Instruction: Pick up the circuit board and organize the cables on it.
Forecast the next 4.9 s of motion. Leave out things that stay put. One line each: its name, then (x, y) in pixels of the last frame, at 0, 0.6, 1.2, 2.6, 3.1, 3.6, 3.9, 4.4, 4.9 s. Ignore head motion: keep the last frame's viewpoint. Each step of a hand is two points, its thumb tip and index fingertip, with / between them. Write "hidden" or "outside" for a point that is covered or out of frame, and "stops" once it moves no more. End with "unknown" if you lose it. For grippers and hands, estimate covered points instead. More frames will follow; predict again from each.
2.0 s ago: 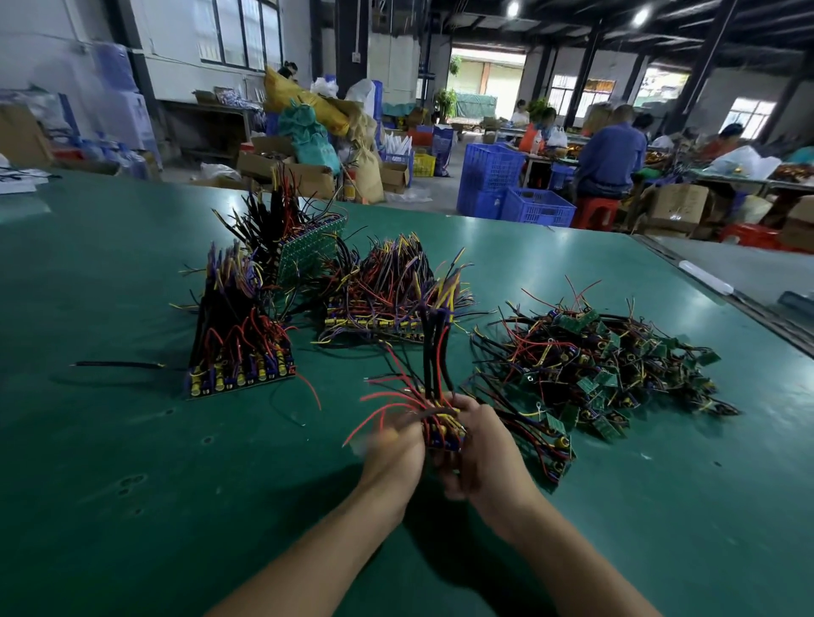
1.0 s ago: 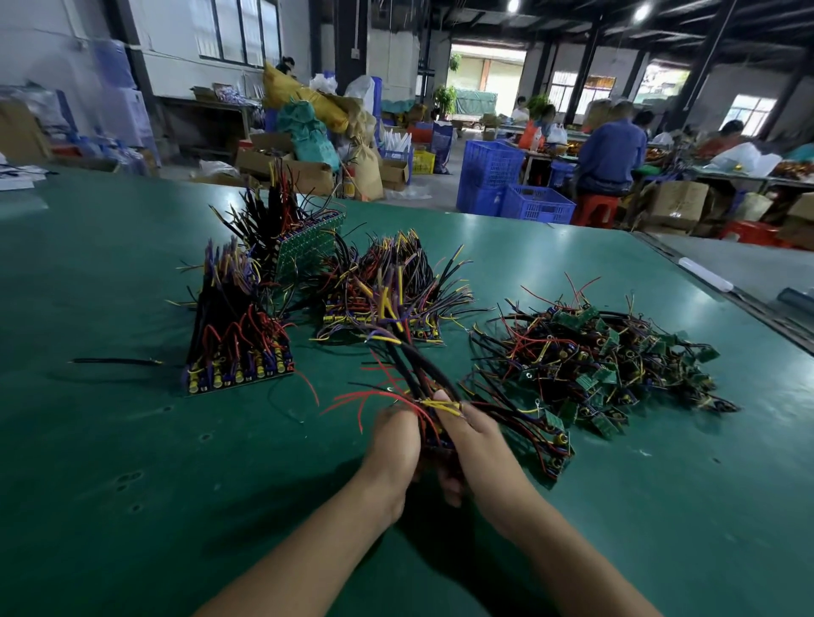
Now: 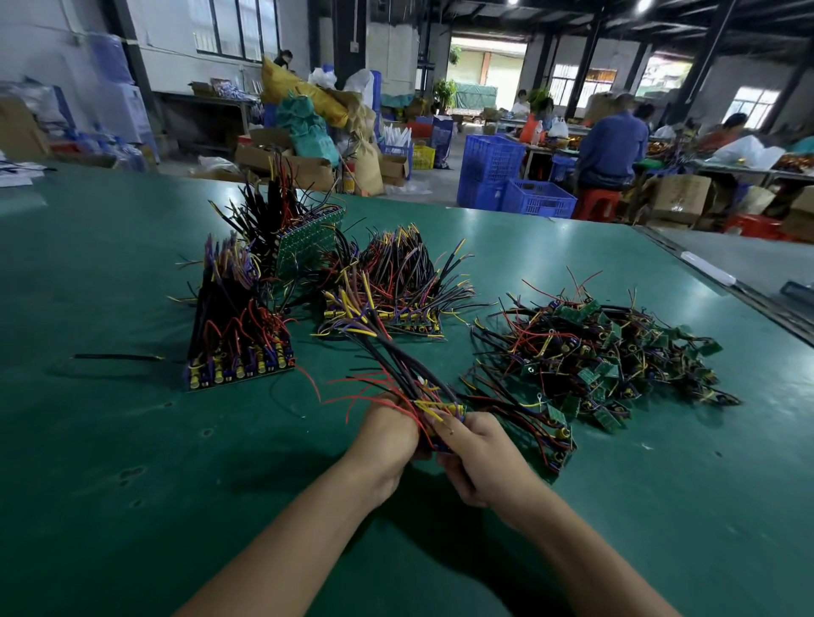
small circuit board with colored wires: (434, 424) (431, 424) (476, 401) (482, 385) (451, 388) (457, 400) (455, 403) (454, 409) (458, 410)
left hand: (422, 416)/(447, 421) (428, 416)/(446, 421) (348, 392)/(368, 382) (470, 400)/(475, 397) (438, 382)/(443, 388) (447, 391)/(455, 403) (449, 396)/(453, 411) (450, 387)/(461, 424) (447, 387)/(442, 426)
right hand: (431, 411)/(451, 462) (430, 409)/(438, 468) (463, 383)/(443, 410) (465, 383)/(465, 382) (472, 395)/(461, 384) (470, 398)/(459, 402) (462, 396)/(452, 409) (464, 395)/(464, 434) (465, 384)/(469, 441)

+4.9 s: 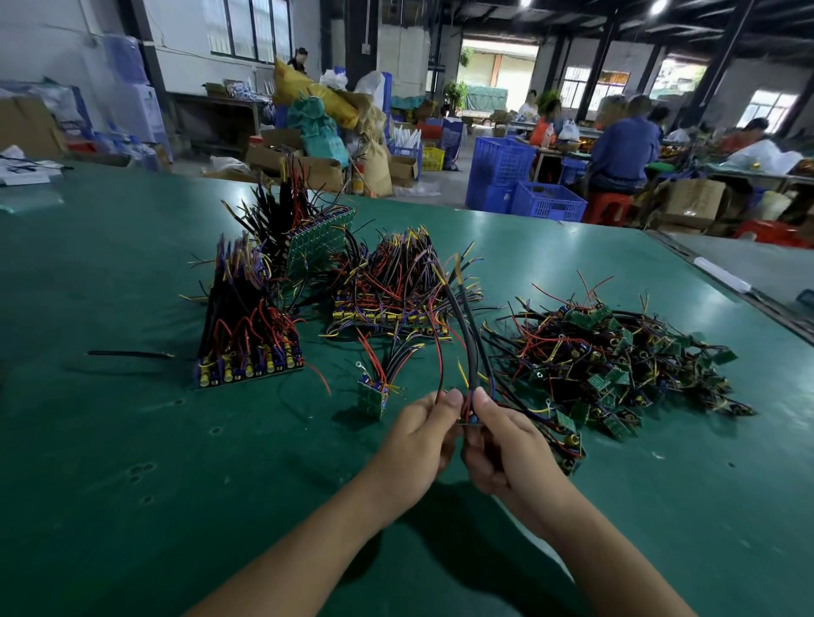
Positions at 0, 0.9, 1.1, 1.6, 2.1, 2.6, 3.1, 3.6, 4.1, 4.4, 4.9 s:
small circuit board with colored wires: (467, 415) (499, 422) (503, 433) (497, 422) (483, 430) (482, 411) (473, 410) (450, 410) (494, 384) hidden hidden
small circuit board with colored wires: hidden (426, 414) (420, 413) (421, 412) (431, 413) (427, 413) (431, 433) hidden hidden hidden hidden
bunch of wired circuit boards: (557, 435) (557, 435) (557, 435) (557, 435) (557, 435) (557, 435) (557, 435) (557, 435) (557, 435) (557, 435) (528, 429)
left hand: (456, 391)/(451, 430) (423, 394)/(446, 401) (410, 397)/(423, 386) (425, 397)/(430, 367) (451, 405)/(457, 406) (448, 409)/(445, 406) (436, 383)/(458, 377) (441, 394)/(470, 388) (443, 421)/(441, 385) (435, 429)/(442, 382) (444, 428)/(444, 386)
right hand: (475, 389)/(478, 446) (495, 405)/(481, 383) (496, 406)/(497, 370) (478, 401)/(473, 382) (458, 399)/(461, 371) (463, 401)/(487, 354) (457, 407)/(451, 379) (436, 419)/(438, 374) (506, 405)/(489, 356) (507, 411)/(518, 371) (511, 437)/(526, 412)

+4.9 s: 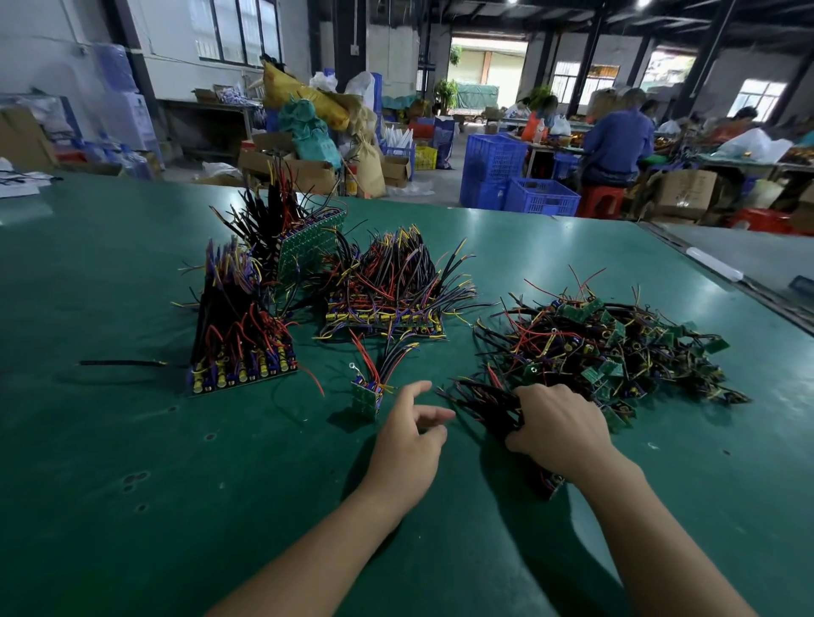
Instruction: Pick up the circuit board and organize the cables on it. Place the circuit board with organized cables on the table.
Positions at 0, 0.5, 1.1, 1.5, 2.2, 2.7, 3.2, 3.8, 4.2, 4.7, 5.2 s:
small circuit board with colored wires: (366, 398) (366, 398) (366, 398) (366, 398) (366, 398) (366, 398) (366, 398) (374, 394) (410, 384) (443, 387) (437, 406)
bunch of wired circuit boards: (515, 422) (521, 375) (493, 324) (518, 288) hidden hidden hidden hidden hidden hidden hidden
left hand: (438, 426)/(437, 384) (436, 427)/(436, 387) (441, 427)/(439, 387) (443, 425)/(439, 387) (442, 423)/(438, 385) (436, 423)/(434, 385) (432, 415)/(441, 384) (404, 386)/(377, 381) (427, 394)/(419, 380) (424, 390)/(429, 376) (434, 384)/(436, 424)
right hand: (506, 432)/(520, 407) (516, 387)/(524, 365) (503, 340)/(493, 319) (528, 309)/(515, 267) (487, 343)/(498, 319) (492, 360)/(507, 335) (451, 372)/(460, 344) (414, 406)/(400, 400) (449, 373)/(424, 395) (461, 380)/(449, 414) (442, 386)/(453, 412)

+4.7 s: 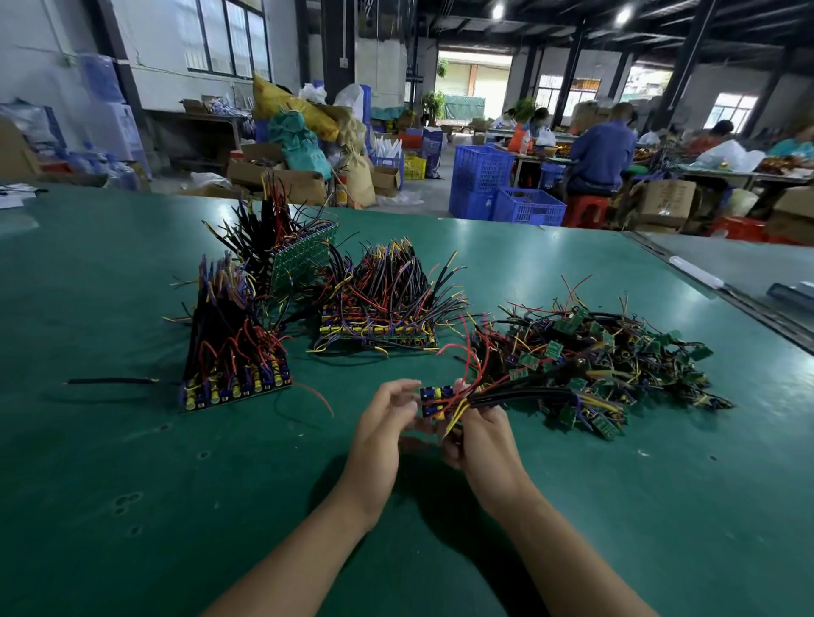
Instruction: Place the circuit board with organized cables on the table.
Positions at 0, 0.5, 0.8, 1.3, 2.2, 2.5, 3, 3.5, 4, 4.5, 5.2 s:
small circuit board with colored wires: (440, 403) (435, 422) (431, 432) (431, 437) (422, 436) (400, 413) (372, 400) (386, 398) (418, 421) (421, 428) (421, 428)
small circuit board with colored wires: hidden hidden hidden hidden (448, 417) (450, 412) (442, 447) (449, 442) stops
left hand: (420, 404)/(425, 389) (430, 397)/(433, 438) (425, 402)/(439, 429) (422, 408)/(422, 449) (417, 397)/(443, 434) (389, 387)/(396, 420) (355, 384)/(363, 411) (370, 390)/(389, 406) (405, 402)/(432, 421) (407, 397)/(449, 425) (404, 394)/(420, 437)
right hand: (456, 393)/(445, 428) (437, 399)/(449, 425) (435, 404)/(444, 444) (431, 409)/(448, 445) (448, 387)/(457, 461) (448, 381)/(442, 441) (431, 424)/(450, 453) (445, 402)/(446, 411) (419, 399)/(427, 436) (420, 403)/(434, 453) (420, 405)/(436, 454)

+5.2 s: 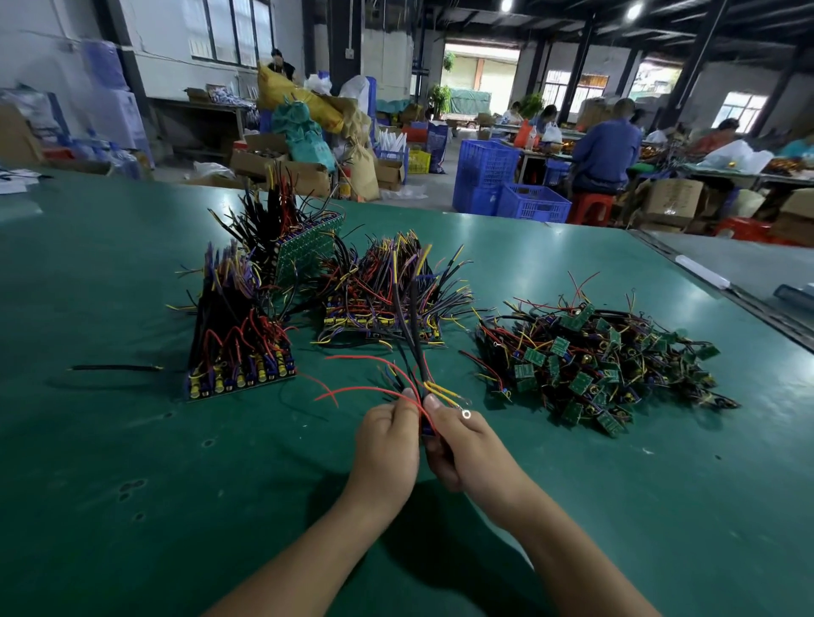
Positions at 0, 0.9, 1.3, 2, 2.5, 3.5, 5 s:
small circuit board with colored wires: (427, 421) (392, 406) (361, 390) (407, 406) (424, 410) (558, 303) hidden
small circuit board with colored wires: (460, 435) (460, 435) (460, 435) (460, 435) (460, 435) (460, 435) (461, 403)
left hand: (411, 387)/(425, 430) (383, 384)/(389, 417) (356, 379)/(370, 401) (397, 383)/(411, 410) (405, 398)/(433, 406) (447, 420)/(418, 409) (465, 420)/(447, 410)
right hand: (427, 398)/(442, 447) (444, 383)/(421, 384) (487, 368)/(483, 371) (435, 385)/(427, 370) (402, 408)/(399, 385) (550, 293)/(560, 330) (460, 406)/(466, 397)

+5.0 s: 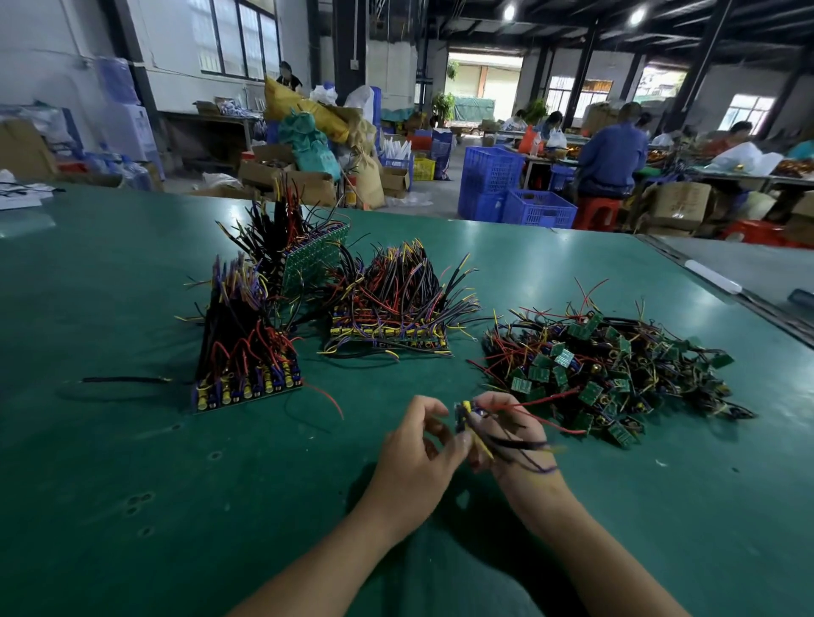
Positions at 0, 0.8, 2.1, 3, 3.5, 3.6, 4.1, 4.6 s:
small circuit board with colored wires: (468, 417) (459, 418) (450, 453) (520, 406) (516, 412) (505, 419) (463, 442) (495, 437)
small circuit board with colored wires: hidden hidden hidden (358, 404) (389, 431) (426, 443) stops
left hand: (473, 432)/(453, 421) (444, 401)/(459, 437) (431, 404)/(432, 445) (347, 380)/(369, 414) (402, 394)/(377, 406) (457, 419)/(436, 410) (451, 397)/(453, 430) (389, 366)/(439, 398)
right hand: (467, 417)/(473, 408) (475, 401)/(462, 432) (444, 407)/(446, 462) (525, 383)/(496, 399) (522, 390)/(512, 430) (510, 396)/(503, 439) (463, 419)/(485, 463) (489, 399)/(515, 451)

